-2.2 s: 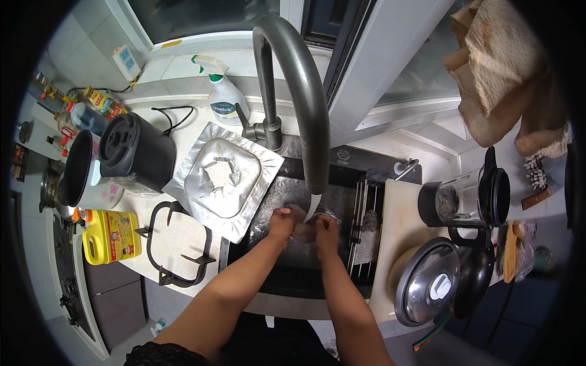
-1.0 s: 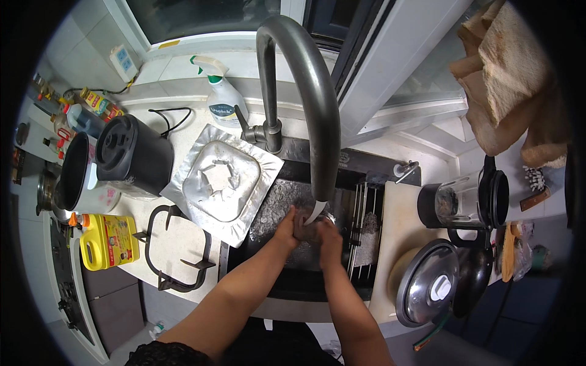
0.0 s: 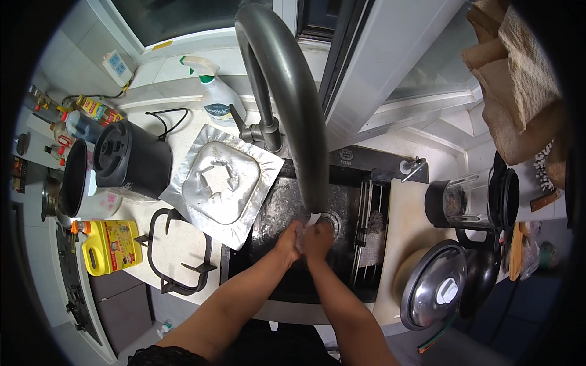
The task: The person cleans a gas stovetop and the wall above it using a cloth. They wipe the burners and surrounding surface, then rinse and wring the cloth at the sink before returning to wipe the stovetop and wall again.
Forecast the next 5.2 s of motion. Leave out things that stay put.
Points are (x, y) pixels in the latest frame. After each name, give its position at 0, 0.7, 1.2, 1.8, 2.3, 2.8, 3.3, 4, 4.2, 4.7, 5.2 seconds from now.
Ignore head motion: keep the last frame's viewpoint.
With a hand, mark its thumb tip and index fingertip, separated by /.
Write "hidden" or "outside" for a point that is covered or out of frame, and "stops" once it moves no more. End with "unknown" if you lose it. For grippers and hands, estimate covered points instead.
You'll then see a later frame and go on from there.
pink and gray dishcloth: (300, 238) (296, 227) (304, 237) (302, 244) (293, 243) (290, 241) (282, 246) (290, 258) (294, 251) (275, 262) (293, 259)
left hand: (299, 220)/(309, 223) (292, 212)/(298, 211) (262, 132)/(234, 123) (293, 216)/(301, 220) (287, 225)/(298, 229) (290, 234)/(296, 238) (288, 233)/(293, 238) (285, 241)/(292, 239) (281, 236)/(287, 235) (270, 236)/(284, 244) (288, 235)/(301, 247)
right hand: (305, 228)/(308, 234) (299, 231)/(303, 233) (302, 235)/(307, 228) (316, 232)/(307, 230) (295, 242)/(301, 246) (289, 248)/(294, 250) (283, 248)/(290, 248) (298, 256)/(298, 250) (301, 253)/(304, 253) (270, 268)/(276, 262) (295, 252)/(300, 253)

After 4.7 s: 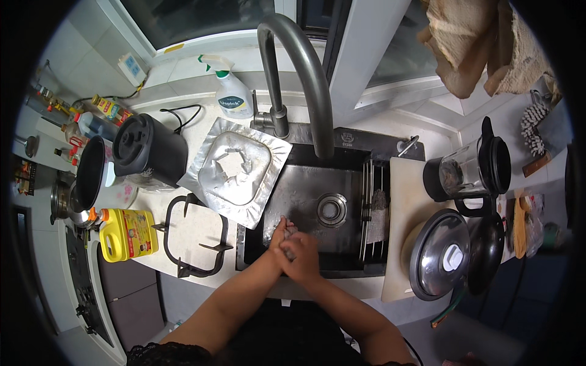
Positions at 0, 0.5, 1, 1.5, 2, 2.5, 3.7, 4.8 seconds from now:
pink and gray dishcloth: (290, 240) (307, 237) (293, 236) (305, 236) (311, 235) (306, 235) (311, 232) (299, 221)
left hand: (285, 217)/(298, 225) (302, 215)/(315, 225) (297, 220)/(304, 226) (303, 218)/(315, 224) (302, 211)/(313, 220) (301, 210)/(314, 219) (291, 204)/(313, 215) (278, 196)/(295, 196)
right hand: (286, 244)/(292, 238) (309, 229)/(314, 230) (294, 240)/(299, 242) (308, 229)/(312, 233) (327, 216)/(318, 218) (309, 229)/(318, 231) (326, 216)/(321, 220) (331, 226)/(313, 218)

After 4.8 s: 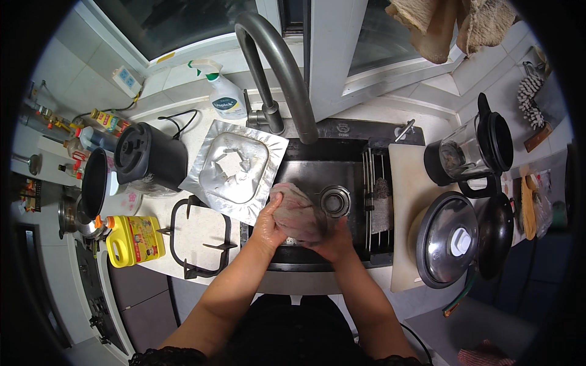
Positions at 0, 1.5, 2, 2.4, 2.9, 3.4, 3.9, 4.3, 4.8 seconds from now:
pink and gray dishcloth: (298, 215) (308, 236) (297, 228) (304, 224) (301, 224) (305, 241) (308, 233) (311, 226) (309, 223)
left hand: (274, 191)/(291, 191) (302, 210)/(314, 213) (297, 209)/(309, 219) (302, 207)/(315, 215) (303, 210)/(314, 215) (305, 215)/(314, 218) (303, 213)/(316, 217) (299, 208)/(302, 209) (289, 205)/(280, 203)
right hand: (330, 217)/(311, 211) (308, 217)/(313, 220) (291, 240)/(295, 240) (303, 226)/(307, 228) (303, 225)/(309, 229) (303, 222)/(308, 225) (298, 232)/(302, 232) (333, 211)/(330, 211) (336, 215)/(337, 208)

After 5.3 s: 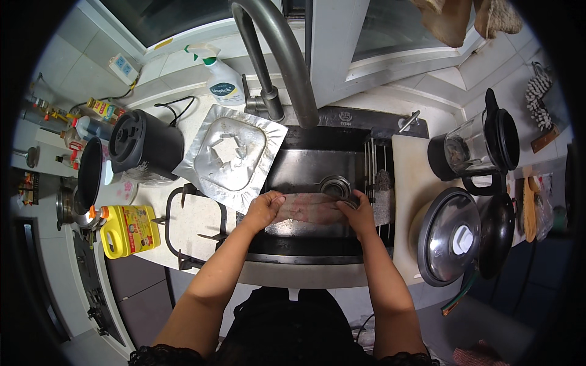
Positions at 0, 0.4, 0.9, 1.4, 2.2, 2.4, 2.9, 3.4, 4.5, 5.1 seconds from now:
pink and gray dishcloth: (309, 209) (306, 215) (291, 207) (307, 229) (291, 218) (306, 228) (290, 216) (313, 220) (297, 198) (285, 208)
left hand: (282, 206)/(281, 196) (276, 215)/(273, 201) (275, 188)/(296, 192) (296, 202)/(312, 206) (294, 200)/(311, 211) (299, 197)/(315, 207) (295, 194)/(310, 202) (308, 192)/(322, 201) (279, 182)/(283, 176) (272, 165)/(282, 169)
right hand: (338, 203)/(349, 192) (340, 227)/(342, 210) (295, 227)/(302, 227) (299, 218)/(306, 220) (293, 231)/(299, 234) (303, 218)/(310, 222) (288, 223)/(297, 227) (315, 201)/(320, 209) (331, 200)/(331, 187) (323, 219)/(304, 207)

